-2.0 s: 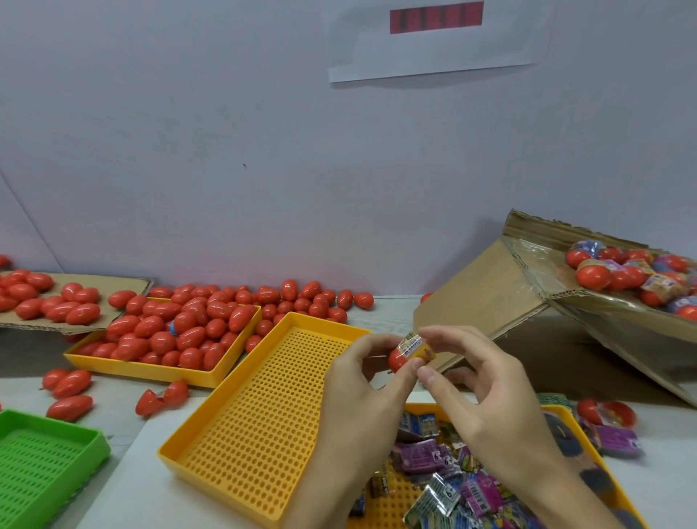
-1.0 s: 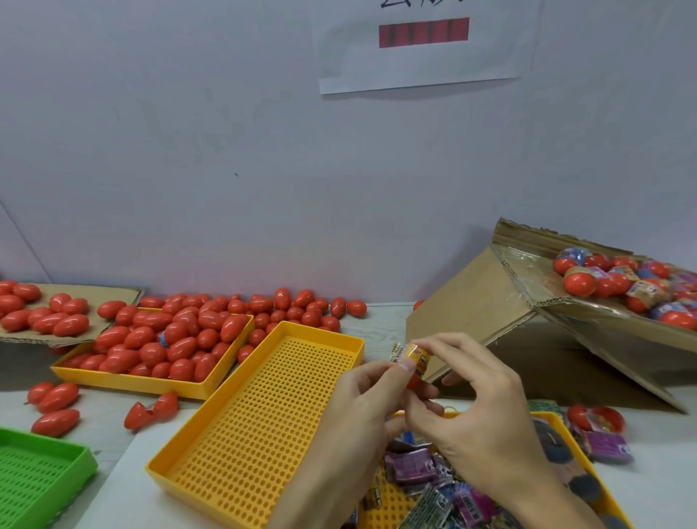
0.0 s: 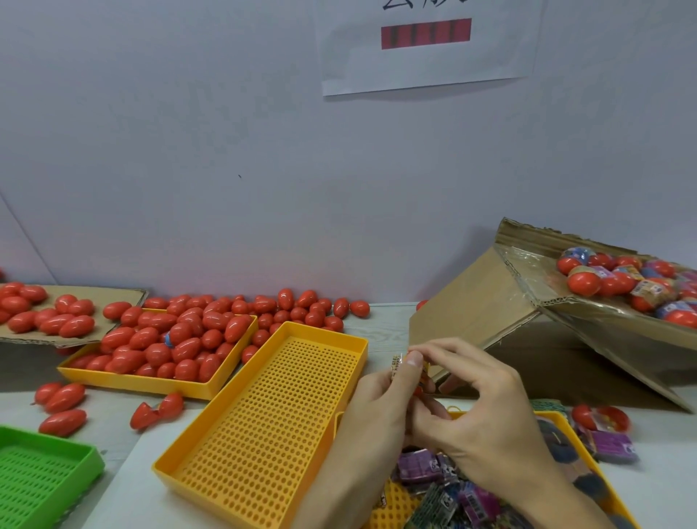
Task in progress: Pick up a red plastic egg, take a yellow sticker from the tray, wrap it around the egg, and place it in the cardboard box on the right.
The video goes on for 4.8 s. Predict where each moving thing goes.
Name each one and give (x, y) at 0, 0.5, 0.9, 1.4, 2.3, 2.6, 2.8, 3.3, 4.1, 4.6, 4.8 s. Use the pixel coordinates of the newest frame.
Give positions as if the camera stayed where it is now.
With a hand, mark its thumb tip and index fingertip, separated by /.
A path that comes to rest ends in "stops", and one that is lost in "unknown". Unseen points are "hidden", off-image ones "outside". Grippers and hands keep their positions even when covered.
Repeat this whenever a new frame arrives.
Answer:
red plastic egg: (419, 374) (418, 374) (413, 379) (405, 374) (366, 345) (487, 263) (552, 249) stops
yellow sticker sleeve: (407, 365) (417, 373) (413, 379) (407, 371) (369, 339) (425, 313) (463, 295) (560, 250) stops
left hand: (424, 352)/(452, 388) (400, 343)/(447, 387) (395, 346)/(431, 360) (389, 347)/(424, 376) (370, 329)/(371, 334) (499, 241)/(484, 259) (529, 197)/(499, 227) (362, 302)/(378, 293) (405, 307)/(413, 297) (421, 296)/(454, 301) (423, 300)/(448, 311)
right hand: (410, 396)/(398, 355) (411, 398)/(403, 356) (407, 405)/(394, 362) (391, 398)/(395, 358) (422, 364)/(412, 328) (415, 368)/(400, 357) (419, 376)/(408, 382) (407, 379)/(389, 356) (402, 367)/(380, 346) (399, 373)/(376, 355) (397, 372)/(375, 357)

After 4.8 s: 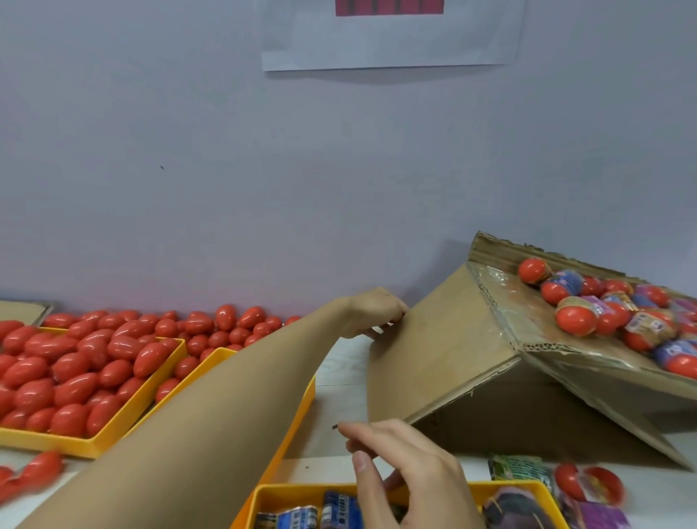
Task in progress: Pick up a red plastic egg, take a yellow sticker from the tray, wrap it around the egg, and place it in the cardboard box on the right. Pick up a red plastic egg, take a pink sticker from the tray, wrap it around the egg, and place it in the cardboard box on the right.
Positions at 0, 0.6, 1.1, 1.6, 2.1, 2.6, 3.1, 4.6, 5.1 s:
red plastic egg: hidden hidden (337, 374) (341, 447) (319, 505) outside (325, 488) (234, 505) (228, 516)
left hand: (387, 323)/(415, 336) (376, 328)/(398, 329) (343, 368)/(357, 360) (339, 443)/(336, 365) (328, 409)/(356, 433) (315, 404)/(340, 430) (371, 453)/(367, 425) (264, 452)/(308, 417) (269, 456)/(308, 419)
right hand: (339, 434)/(309, 413) (340, 437)/(311, 411) (366, 438)/(341, 412) (383, 429)/(364, 399) (316, 494)/(317, 428) (336, 469)/(314, 446) (366, 437)/(341, 424) outside (349, 508)/outside

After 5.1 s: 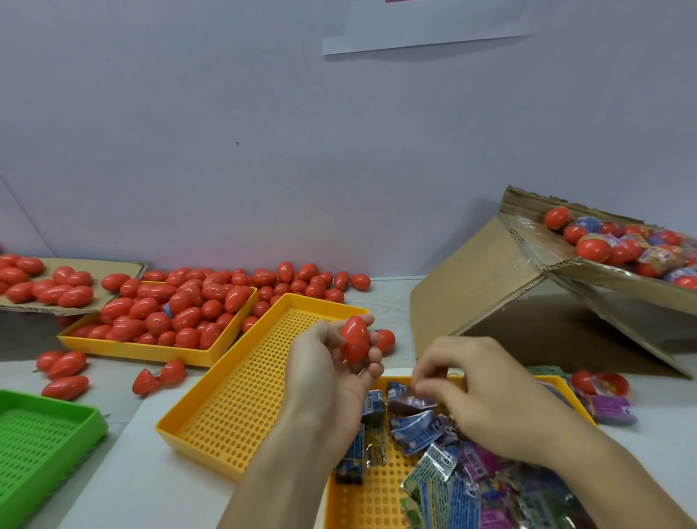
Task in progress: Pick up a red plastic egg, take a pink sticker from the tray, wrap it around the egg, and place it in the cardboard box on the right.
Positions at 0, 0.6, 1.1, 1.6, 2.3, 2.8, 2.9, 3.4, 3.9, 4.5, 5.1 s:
red plastic egg: (355, 339) (378, 352) (376, 353) (363, 344) (366, 345) (361, 340) (365, 343) (360, 345) (360, 351) (362, 350) (361, 362)
pink sticker sleeve: (412, 402) (421, 350) (420, 347) (428, 342) (411, 345) (414, 320) (411, 323) (405, 338) (412, 367) (415, 350) (418, 354)
left hand: (356, 339)/(378, 321) (431, 346)/(425, 360) (438, 348)/(416, 360) (413, 327)/(411, 333) (403, 329)/(405, 340) (403, 319)/(405, 317) (408, 323)/(407, 324) (402, 343)/(403, 359) (413, 354)/(405, 368) (415, 348)/(415, 355) (415, 356)/(409, 366)
right hand: (412, 380)/(416, 402) (425, 335)/(414, 327) (430, 337)/(411, 348) (435, 328)/(417, 335) (430, 346)/(406, 353) (432, 336)/(406, 311) (427, 337)/(402, 318) (420, 346)/(414, 332) (403, 357)/(401, 345) (411, 353)/(399, 327) (420, 360)/(400, 351)

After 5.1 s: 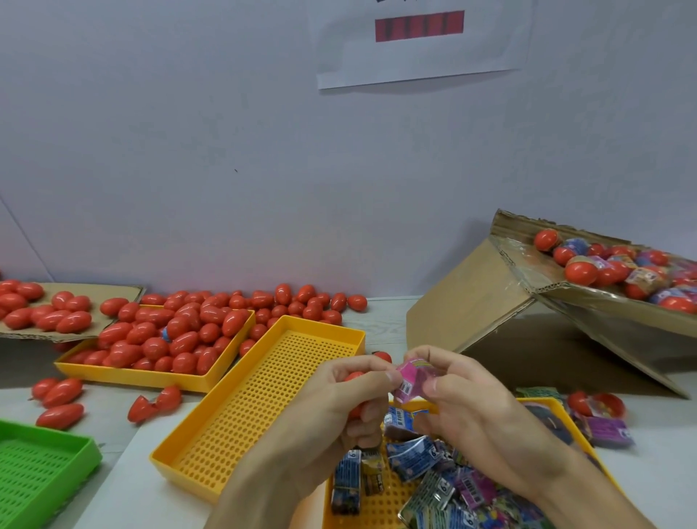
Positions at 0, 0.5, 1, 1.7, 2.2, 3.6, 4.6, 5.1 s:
red plastic egg: (355, 388) (356, 389) (383, 367) (393, 369) (388, 367) (394, 375) (402, 367) (396, 373)
pink sticker sleeve: (412, 380) (405, 392) (418, 356) (406, 358) (400, 355) (403, 362) (405, 358) (396, 362)
left hand: (408, 382)/(403, 392) (408, 379)/(408, 393) (389, 366)/(396, 360) (392, 353)/(389, 356) (397, 361)/(387, 350) (419, 379)/(399, 362) (406, 341)/(421, 350) (413, 345)/(432, 374)
right hand: (414, 385)/(394, 377) (413, 370)/(387, 393) (426, 339)/(413, 355) (424, 349)/(407, 353) (412, 367)/(404, 358) (414, 368)/(398, 360) (384, 392)/(388, 343) (379, 396)/(375, 353)

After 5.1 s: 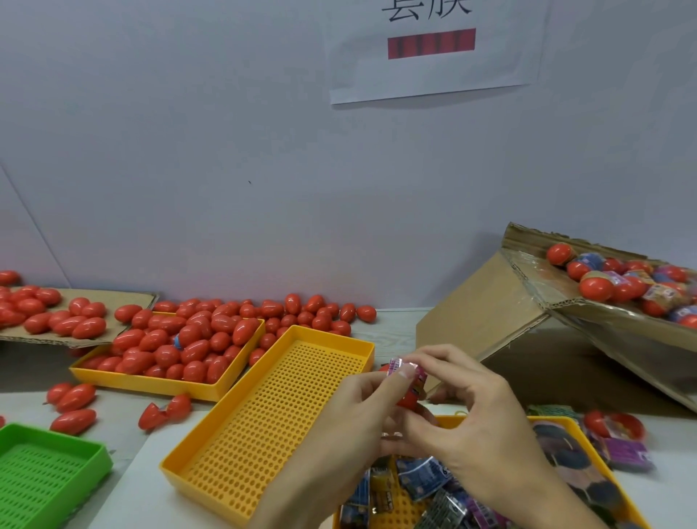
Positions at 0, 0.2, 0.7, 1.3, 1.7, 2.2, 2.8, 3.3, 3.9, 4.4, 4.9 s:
red plastic egg: (407, 388) (403, 391) (401, 393) (397, 387) (409, 384) (414, 382) (411, 387) (410, 381) (416, 371) (372, 327) (575, 269)
pink sticker sleeve: (407, 376) (401, 382) (396, 380) (396, 380) (412, 376) (416, 378) (413, 384) (412, 377) (416, 365) (373, 325) (570, 267)
left hand: (425, 360)/(444, 390) (432, 371)/(435, 409) (423, 370)/(428, 407) (435, 376)/(453, 400) (401, 347)/(451, 379) (418, 349)/(448, 379) (400, 356)/(428, 375) (399, 354)/(433, 376) (409, 355)/(444, 365) (372, 308)/(375, 309) (506, 234)/(494, 258)
right hand: (389, 410)/(386, 367) (398, 425)/(384, 368) (390, 423)/(383, 369) (403, 429)/(387, 376) (400, 414)/(401, 359) (405, 409)/(399, 361) (399, 412)/(388, 366) (401, 398)/(394, 359) (415, 379)/(398, 349) (430, 358)/(418, 333) (423, 364)/(405, 348)

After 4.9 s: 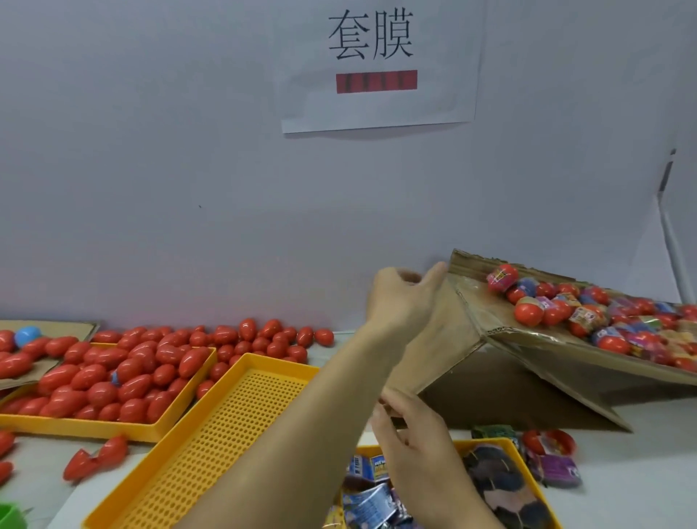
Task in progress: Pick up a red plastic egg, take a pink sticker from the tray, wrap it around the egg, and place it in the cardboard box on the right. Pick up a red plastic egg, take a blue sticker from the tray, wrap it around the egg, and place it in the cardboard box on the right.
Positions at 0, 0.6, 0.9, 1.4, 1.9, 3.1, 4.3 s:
red plastic egg: (344, 396) (353, 386) (358, 380) (313, 402) (338, 410) (284, 409) (302, 423)
left hand: (445, 263)/(436, 286) (333, 390)/(342, 383) (366, 375)/(368, 353) (300, 368)/(330, 381) (331, 375)/(359, 423) (286, 380)/(314, 373) (305, 388)/(328, 391)
right hand: (368, 394)/(352, 378) (388, 403)/(366, 407) (398, 397)/(379, 393) (359, 415)/(351, 393) (360, 411)/(343, 406) (357, 461)/(358, 480) (362, 483)/(361, 492)

